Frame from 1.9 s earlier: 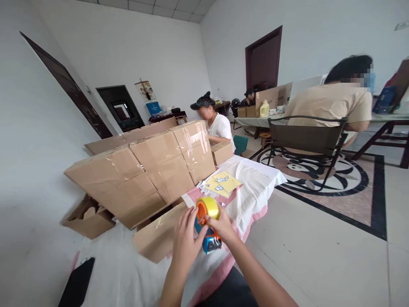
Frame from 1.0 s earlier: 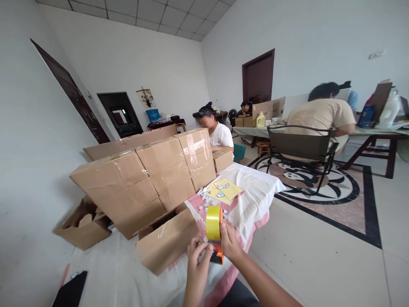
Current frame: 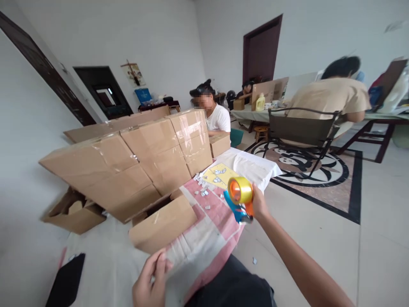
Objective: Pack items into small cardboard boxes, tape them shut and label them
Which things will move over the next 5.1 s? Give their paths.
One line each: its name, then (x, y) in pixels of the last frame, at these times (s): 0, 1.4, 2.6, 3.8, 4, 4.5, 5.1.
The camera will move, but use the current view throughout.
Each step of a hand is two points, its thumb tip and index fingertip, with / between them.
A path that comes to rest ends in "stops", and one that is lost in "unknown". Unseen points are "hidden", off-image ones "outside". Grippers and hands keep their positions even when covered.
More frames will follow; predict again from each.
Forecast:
tape dispenser with yellow roll: (240, 198) (219, 186) stops
strip of clear tape: (171, 254) (165, 210) (159, 219) stops
left hand: (163, 259)/(162, 256) (155, 218)/(147, 207) (163, 229)/(166, 219) (164, 231)/(166, 218) (164, 231)/(166, 217) (164, 230)/(166, 217) (184, 194)/(183, 190)
right hand: (255, 182)/(243, 188) (161, 208)/(165, 208) (213, 178)/(221, 173) (204, 193)/(201, 190) (205, 192)/(201, 191) (198, 189)/(200, 194) (191, 186)/(197, 193)

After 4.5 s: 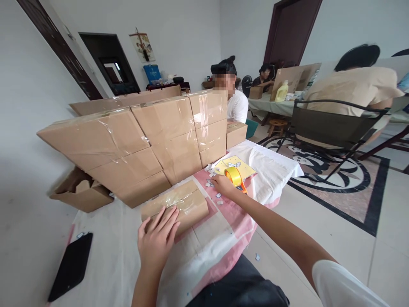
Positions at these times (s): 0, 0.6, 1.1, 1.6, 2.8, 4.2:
small white label sticker: (212, 179) (211, 182) (222, 184) (200, 197) (219, 189) (204, 201)
left hand: (176, 222)/(179, 209) (203, 187)/(201, 182) (211, 187)/(211, 181) (188, 194)/(188, 192) (170, 203)/(158, 196) (165, 205)/(156, 197)
right hand: (212, 181)/(213, 187) (210, 179)/(215, 187) (221, 179)/(224, 189) (216, 177)/(210, 176) (213, 192)/(209, 190) (206, 219)/(199, 205)

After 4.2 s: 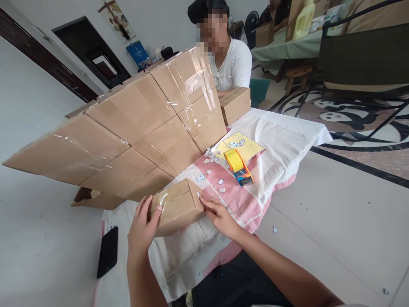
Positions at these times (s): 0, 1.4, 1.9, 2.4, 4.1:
small cardboard box: (177, 207) (259, 115) (253, 111) stops
small cardboard box with shiny taped flaps: (96, 199) (96, 199) (96, 199) (96, 184) hidden
small white and dark green packet: hidden hidden hidden (119, 188) (210, 216)
small white label sticker: (199, 195) hidden (265, 117) stops
left hand: (158, 204)/(152, 196) (182, 219)/(178, 210) (101, 225)/(102, 222) (104, 196)/(95, 188) unknown
right hand: (205, 211)/(196, 198) (257, 126)/(278, 107) (151, 183)/(146, 178) (123, 204)/(121, 190) (213, 205)/(209, 194)

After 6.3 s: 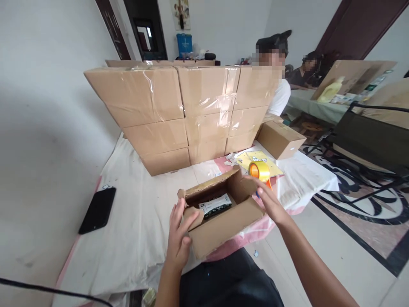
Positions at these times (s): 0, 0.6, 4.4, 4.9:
left hand: (186, 236)/(190, 211) (182, 208)/(177, 188) unknown
right hand: (256, 188)/(245, 178) (244, 194)/(236, 179) (263, 179)/(265, 174) (256, 174)/(262, 171)

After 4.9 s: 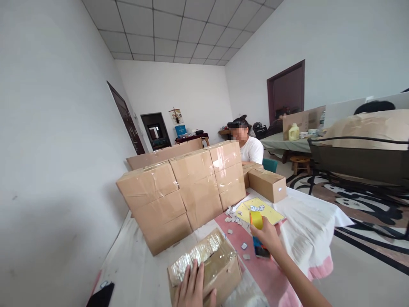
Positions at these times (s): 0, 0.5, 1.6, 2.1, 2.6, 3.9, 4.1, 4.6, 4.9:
tape dispenser with yellow roll: (258, 232) (271, 244) outside outside (276, 290) (296, 297) (300, 299) (267, 239) (261, 239)
strip of clear tape: hidden hidden hidden hidden hidden hidden hidden (190, 305) (205, 296)
right hand: (252, 224)/(257, 219) (272, 244)/(271, 223) outside/(261, 296) (291, 288)/(272, 280) unknown

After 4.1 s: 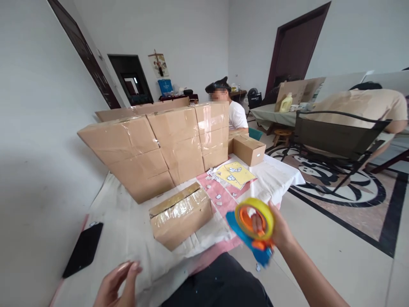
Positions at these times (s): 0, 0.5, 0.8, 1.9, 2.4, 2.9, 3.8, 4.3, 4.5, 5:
tape dispenser with yellow roll: (253, 228) (238, 193) stops
small cardboard box with shiny taped flaps: (181, 216) (181, 216) (181, 216) (180, 211) (176, 212) (169, 216) stops
strip of clear tape: hidden (166, 234) (178, 228) (169, 202) (163, 205) stops
right hand: (267, 202)/(262, 225) (240, 180)/(245, 180) (189, 229)/(188, 222) (189, 179)/(189, 167) (219, 198)/(218, 197) (216, 194)/(213, 193) (211, 173)/(213, 171) (211, 177)/(212, 175) (215, 175)/(217, 172) (213, 172)/(214, 169)

